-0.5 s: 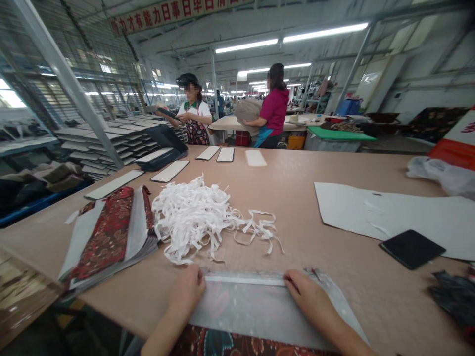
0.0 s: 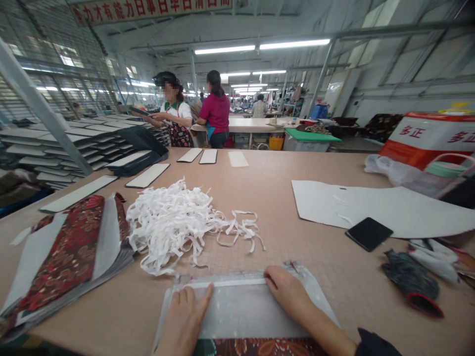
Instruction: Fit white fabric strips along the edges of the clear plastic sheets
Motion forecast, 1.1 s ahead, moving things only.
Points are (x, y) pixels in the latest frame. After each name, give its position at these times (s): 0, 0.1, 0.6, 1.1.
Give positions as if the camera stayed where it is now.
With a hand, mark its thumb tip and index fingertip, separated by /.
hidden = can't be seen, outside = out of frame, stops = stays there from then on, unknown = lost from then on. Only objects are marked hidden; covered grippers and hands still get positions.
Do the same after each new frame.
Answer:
white fabric strip: (235, 282) (234, 282) (238, 278) (248, 276)
left hand: (187, 306)/(210, 285) (188, 305)/(211, 286) (242, 295)/(252, 284) (251, 290)/(266, 276)
right hand: (271, 279)/(266, 282) (271, 278)/(266, 282) (278, 278)/(272, 276) (310, 275)/(303, 272)

